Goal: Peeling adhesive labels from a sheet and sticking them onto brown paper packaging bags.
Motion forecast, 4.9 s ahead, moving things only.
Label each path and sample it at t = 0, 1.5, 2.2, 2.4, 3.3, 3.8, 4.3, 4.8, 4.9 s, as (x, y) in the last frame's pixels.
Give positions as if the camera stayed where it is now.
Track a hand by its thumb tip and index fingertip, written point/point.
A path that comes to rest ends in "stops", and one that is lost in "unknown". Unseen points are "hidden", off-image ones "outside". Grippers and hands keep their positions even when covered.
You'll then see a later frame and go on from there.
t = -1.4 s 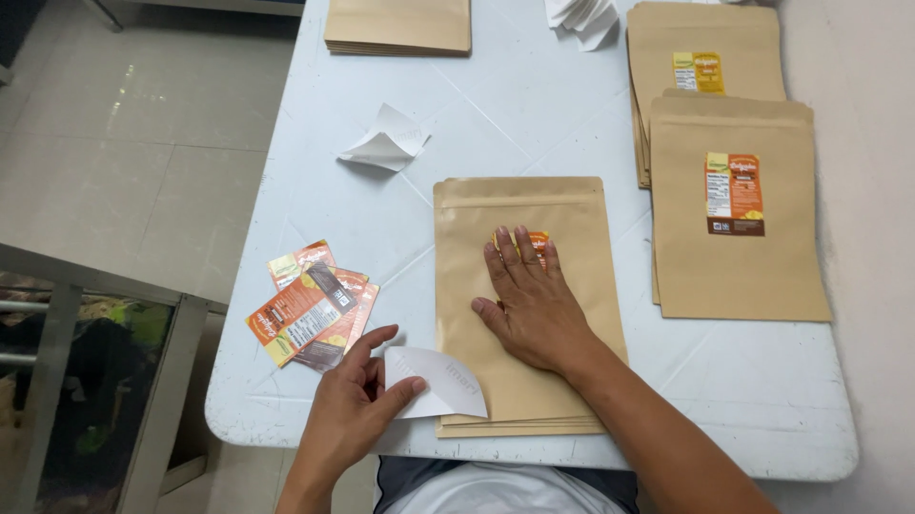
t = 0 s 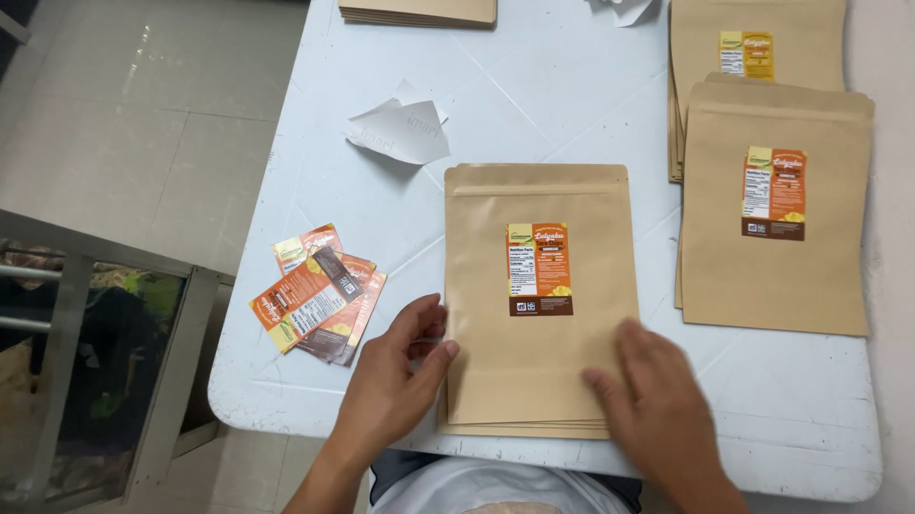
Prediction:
brown paper bag: (540, 294) (755, 209) (760, 206) (778, 210) stops
orange product label: (306, 298) (312, 293) (242, 311) (286, 311) (527, 351) (531, 375) (518, 359) stops
left hand: (450, 346)/(439, 299) (295, 289)/(281, 273) (249, 314)/(209, 284) (268, 312)/(254, 283) (522, 338)/(533, 340) (536, 361)/(511, 331) (561, 343)/(533, 350) (567, 348)/(536, 358) (569, 348)/(537, 357)
right hand: (588, 384)/(621, 332) (775, 293)/(772, 307) (713, 325)/(740, 294) (695, 316)/(718, 285) (553, 339)/(550, 321) (565, 341)/(573, 319) (572, 362)/(575, 342) (579, 357)/(588, 349) (581, 358)/(592, 350)

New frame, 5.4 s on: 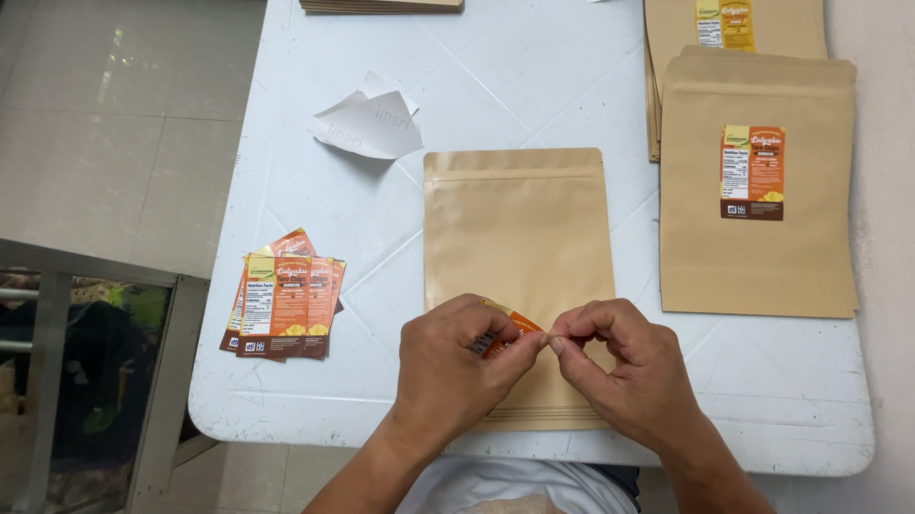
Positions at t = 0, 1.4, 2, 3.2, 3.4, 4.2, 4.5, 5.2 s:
orange product label: (500, 343) (505, 329) (507, 329) (521, 290) (520, 290) (520, 294) (523, 292) (541, 361)
left hand: (539, 331)/(509, 349) (539, 323)/(509, 341) (545, 323)/(512, 338) (548, 330)/(548, 328) (543, 329)/(543, 329) (548, 331)/(550, 335) (554, 334)/(551, 339) (513, 338)/(512, 342)
right hand: (557, 345)/(570, 337) (559, 336)/(576, 323) (562, 339)/(584, 325) (568, 331)/(609, 316) (565, 332)/(567, 330) (570, 340)/(602, 319) (574, 342)/(609, 320) (582, 327)/(571, 318)

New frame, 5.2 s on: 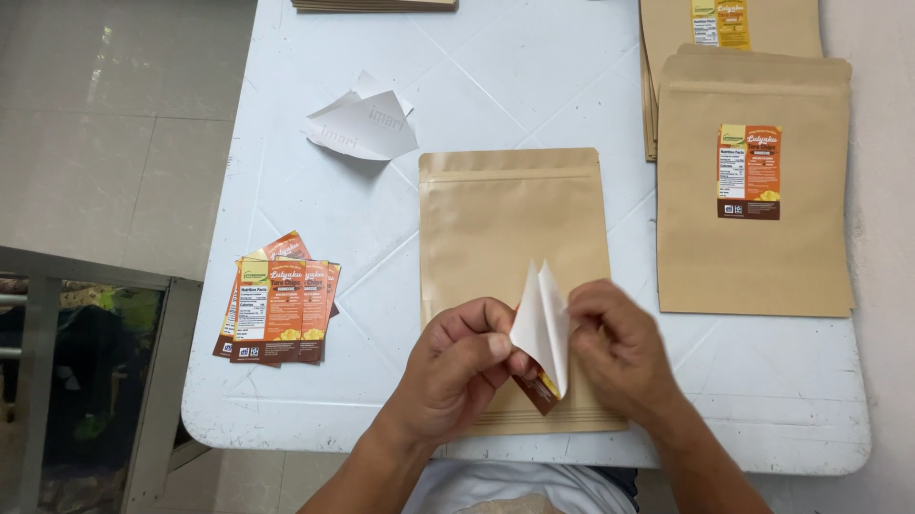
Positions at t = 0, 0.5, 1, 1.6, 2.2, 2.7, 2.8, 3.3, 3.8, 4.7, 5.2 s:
orange product label: (540, 364) (547, 326) (517, 264) (516, 261) (516, 263) (518, 266) (519, 263) (510, 272) (500, 273) stops
white label backing paper: (535, 326) (496, 303) (476, 253) hidden hidden hidden hidden (482, 349) (343, 96) stops
left hand: (512, 341)/(511, 346) (530, 320)/(504, 280) (498, 270)/(483, 202) (507, 290)/(496, 272) (508, 292)/(501, 270) (507, 294)/(498, 267) (501, 279)/(497, 262) (424, 353)/(435, 342) (310, 202)/(308, 193) (355, 200)/(337, 175) (406, 329)/(399, 289)
right hand: (581, 329)/(569, 320) (552, 339)/(530, 324) (534, 284)/(549, 290) (541, 275)/(558, 280) (540, 278)/(561, 275) (529, 217)/(560, 216) (544, 207)/(566, 211) (506, 258)/(519, 235) (465, 317)/(470, 257) (459, 359)/(465, 295) (469, 448)/(478, 373)

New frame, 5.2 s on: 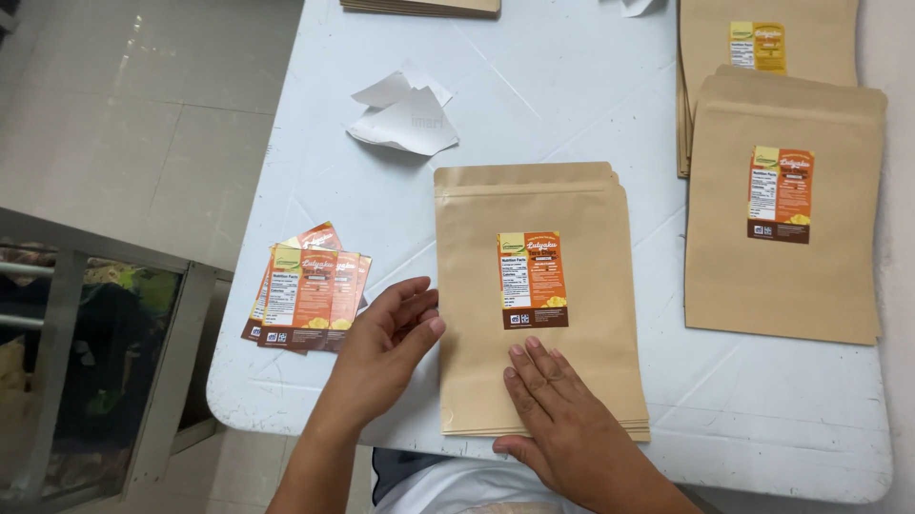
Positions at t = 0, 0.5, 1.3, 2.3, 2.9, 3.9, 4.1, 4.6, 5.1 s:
brown paper bag: (536, 296) (541, 300) (562, 302) (566, 301) (777, 225) stops
orange product label: (533, 280) (546, 282) (564, 294) (566, 294) (779, 219) stops
orange product label: (299, 297) (299, 297) (299, 297) (299, 297) (299, 297) (271, 309) (234, 320) (440, 324) (539, 375)
left hand: (437, 323)/(430, 284) (446, 308)/(447, 303) (471, 323)/(459, 304) (475, 322)/(467, 293) (460, 318)/(450, 293) (286, 308)/(226, 264) (245, 310)/(210, 280) (443, 306)/(412, 261) (575, 353)/(558, 354)
right hand: (489, 446)/(502, 372) (568, 376)/(596, 323) (656, 337)/(673, 305) (671, 334)/(693, 310) (841, 262)/(847, 251) (671, 325)/(679, 309) (665, 326)/(674, 307) (617, 351)/(634, 316) (587, 366)/(588, 343)

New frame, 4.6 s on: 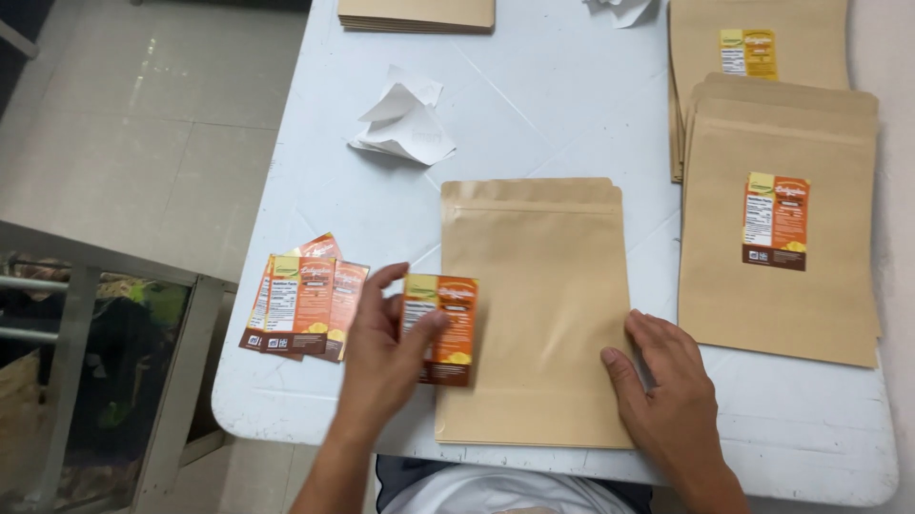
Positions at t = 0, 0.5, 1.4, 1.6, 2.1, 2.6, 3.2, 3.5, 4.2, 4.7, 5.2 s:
orange product label: (436, 330) (535, 380) (536, 382) (536, 381) (538, 366) (539, 357) (558, 317) (558, 315) (575, 346) (569, 333) (558, 318)
left hand: (439, 312)/(409, 269) (567, 357)/(550, 358) (574, 359)/(547, 368) (577, 358)/(547, 365) (574, 352)/(546, 365) (580, 349)/(552, 359) (587, 358)/(588, 354) (584, 358)/(588, 357) (571, 359)/(570, 368) (569, 345)/(581, 335) (544, 314)/(530, 246)
right hand: (612, 355)/(629, 320) (581, 369)/(582, 347) (588, 368)/(601, 358) (589, 367)/(602, 361) (587, 363)/(602, 359) (592, 361)/(611, 346) (605, 357)/(635, 335) (598, 360)/(603, 357) (617, 352)/(641, 334) (574, 375)/(545, 351) (563, 323)/(557, 326)

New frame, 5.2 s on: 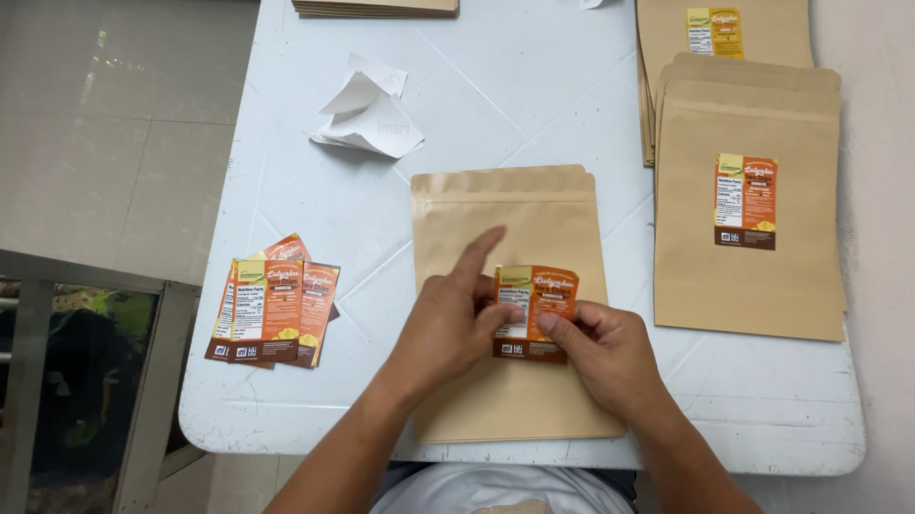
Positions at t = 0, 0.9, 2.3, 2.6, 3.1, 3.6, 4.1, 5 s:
brown paper bag: (512, 304) (512, 304) (512, 304) (512, 304) (512, 304) (512, 304) (492, 334) (503, 342)
orange product label: (533, 313) (516, 289) (516, 290) (517, 291) (517, 292) (516, 276) (488, 306) (503, 325)
white label backing paper: hidden hidden hidden hidden hidden (514, 292) (346, 331) (387, 123)
left hand: (519, 310)/(502, 240) (501, 300)/(496, 283) (507, 315)/(499, 282) (507, 315)/(499, 282) (470, 287)/(469, 256) (490, 301)/(464, 230) (322, 326)/(290, 323) (418, 296)/(382, 253)
right hand: (539, 317)/(534, 320) (541, 304)/(555, 307) (533, 297)/(555, 300) (530, 241)/(559, 251) (538, 254)/(540, 248) (532, 266)/(524, 257) (457, 343)/(459, 273) (550, 359)/(589, 301)

